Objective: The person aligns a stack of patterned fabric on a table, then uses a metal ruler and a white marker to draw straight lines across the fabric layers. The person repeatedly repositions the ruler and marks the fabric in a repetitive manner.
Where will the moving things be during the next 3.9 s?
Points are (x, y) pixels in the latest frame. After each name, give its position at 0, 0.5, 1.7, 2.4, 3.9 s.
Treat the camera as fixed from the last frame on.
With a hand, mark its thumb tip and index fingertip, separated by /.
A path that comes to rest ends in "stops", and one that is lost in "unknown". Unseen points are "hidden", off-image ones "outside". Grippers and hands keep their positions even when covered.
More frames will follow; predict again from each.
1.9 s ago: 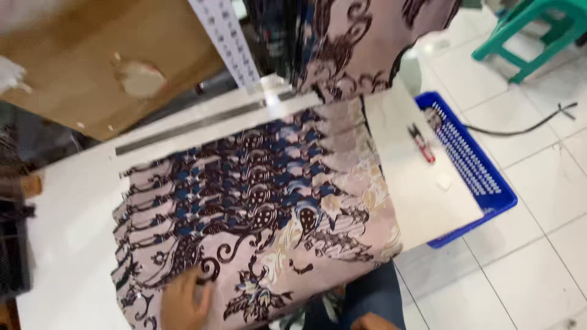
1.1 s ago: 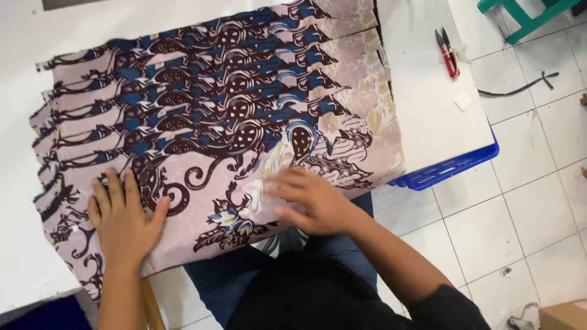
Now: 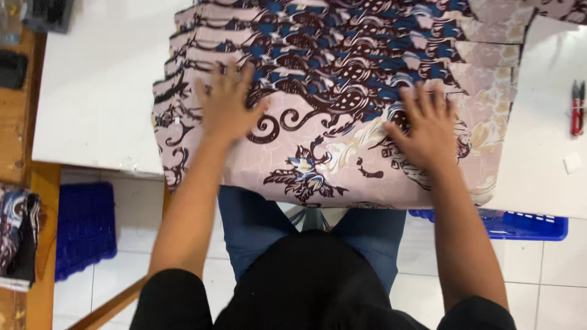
left hand: (270, 98)/(249, 62) (218, 79)/(191, 49) (211, 13)/(210, 13) (289, 68)/(269, 33) outside
right hand: (384, 122)/(404, 85) (435, 105)/(458, 75) (432, 108)/(456, 77) (432, 107)/(460, 76) (438, 104)/(460, 79)

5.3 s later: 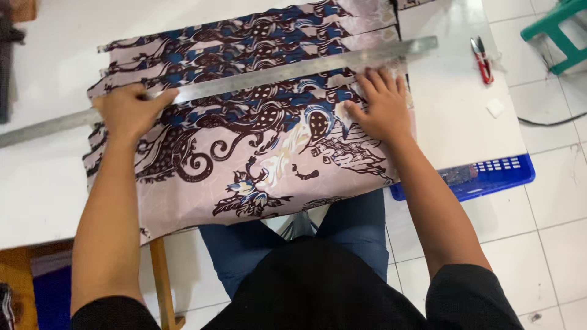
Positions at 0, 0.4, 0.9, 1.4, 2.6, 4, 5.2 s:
long metal ruler: (216, 87) (219, 101) (230, 113) (249, 111) (262, 117) (229, 125) (236, 125)
left hand: (177, 96)/(153, 111) (196, 106)/(174, 117) (202, 130)/(180, 124) (207, 131)/(193, 120) (303, 248)/(306, 239) (155, 146)/(127, 125) (154, 146)/(145, 136)
right hand: (347, 105)/(360, 76) (342, 99)/(355, 71) (362, 91)/(368, 93) (369, 94)/(379, 73) (362, 99)/(370, 87) (346, 121)/(349, 103) (358, 131)/(351, 118)

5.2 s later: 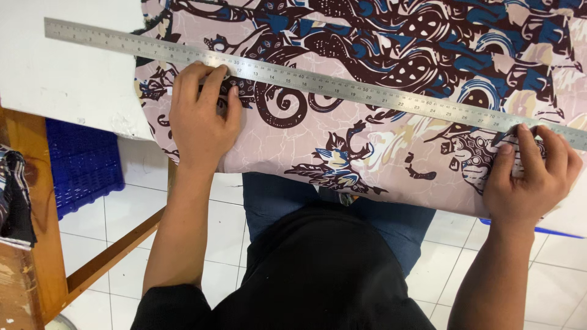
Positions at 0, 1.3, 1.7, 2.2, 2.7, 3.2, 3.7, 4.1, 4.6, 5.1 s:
long metal ruler: (360, 93) (377, 85) (380, 89) (375, 87) (378, 85) (386, 81) (377, 82) (368, 91) stops
left hand: (233, 90)/(223, 69) (237, 93)/(234, 67) (240, 100)/(230, 65) (226, 102)/(223, 72) (231, 98)/(230, 74) (229, 99)/(230, 79) (224, 96)/(214, 70) (232, 105)/(218, 73) (229, 110)/(214, 78) (236, 111)/(212, 72)
right hand: (512, 165)/(518, 144) (529, 148)/(541, 129) (520, 145)/(534, 130) (518, 143)/(541, 121) (504, 137)/(538, 112) (498, 124)/(541, 102) (507, 137)/(534, 115) (506, 148)/(529, 126) (510, 151)/(498, 155) (504, 152)/(486, 152)

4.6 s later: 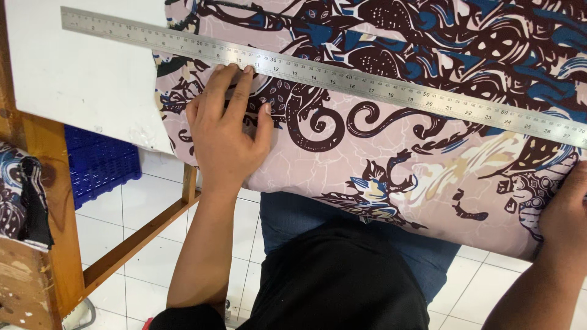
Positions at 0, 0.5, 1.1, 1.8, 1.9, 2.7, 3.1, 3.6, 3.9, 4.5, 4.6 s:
long metal ruler: (427, 99) (428, 96) (429, 96) (426, 95) (426, 93) (413, 93) (408, 92) (417, 86) (433, 90) stops
left hand: (264, 109)/(249, 71) (271, 109)/(247, 64) (273, 109)/(251, 65) (277, 107)/(257, 63) (280, 106)/(260, 64) (268, 110)/(253, 76) (267, 111)/(251, 76) (278, 102)/(258, 64) stops
right hand: (584, 169)/(563, 169) (576, 169)/(549, 165) (583, 169)/(563, 166) (585, 163)/outside outside (581, 155)/outside (581, 152)/outside outside (576, 155)/(569, 143) (583, 156)/outside (582, 156)/outside

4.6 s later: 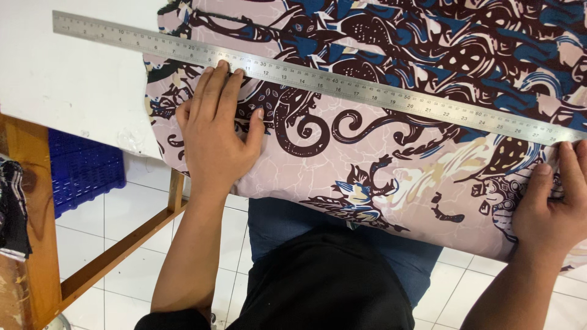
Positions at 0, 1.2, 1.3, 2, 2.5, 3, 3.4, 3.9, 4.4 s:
long metal ruler: (408, 102) (406, 98) (403, 95) (408, 78) stops
left hand: (258, 113)/(238, 72) (257, 109)/(238, 66) (259, 108)/(239, 66) (259, 119)/(242, 90) (249, 116)/(233, 86) (261, 97)/(245, 67) (261, 92)/(243, 51) (255, 96)/(235, 54) (257, 94)/(236, 52)
right hand: (546, 166)/(569, 145) (542, 163)/(565, 138) (541, 164)/(560, 142) (546, 154)/(568, 131) (555, 150)/(573, 126) (550, 145)/(572, 120) (546, 155)/(567, 131) stops

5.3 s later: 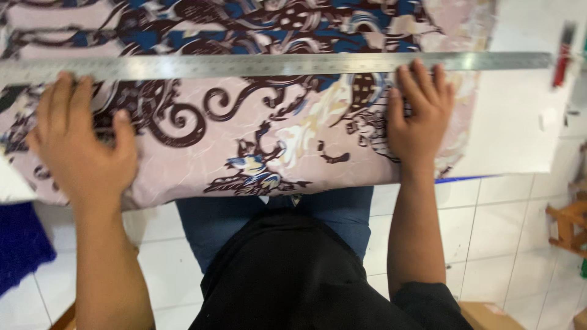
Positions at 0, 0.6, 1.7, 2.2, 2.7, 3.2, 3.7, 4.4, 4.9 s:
white tailor's chalk: (548, 119) (548, 119) (548, 119) (548, 119) (436, 110) (207, 91) (153, 80) outside outside
left hand: (117, 121)/(88, 87) (126, 122)/(93, 86) (141, 120)/(100, 84) (198, 117)/(153, 74) (193, 125)/(150, 78) (195, 125)/(154, 79) (192, 123)/(148, 78) (172, 125)/(142, 90) (180, 124)/(139, 80)
right hand: (393, 90)/(400, 69) (394, 87)/(400, 68) (481, 91)/(507, 73) (521, 95)/(539, 92) unknown

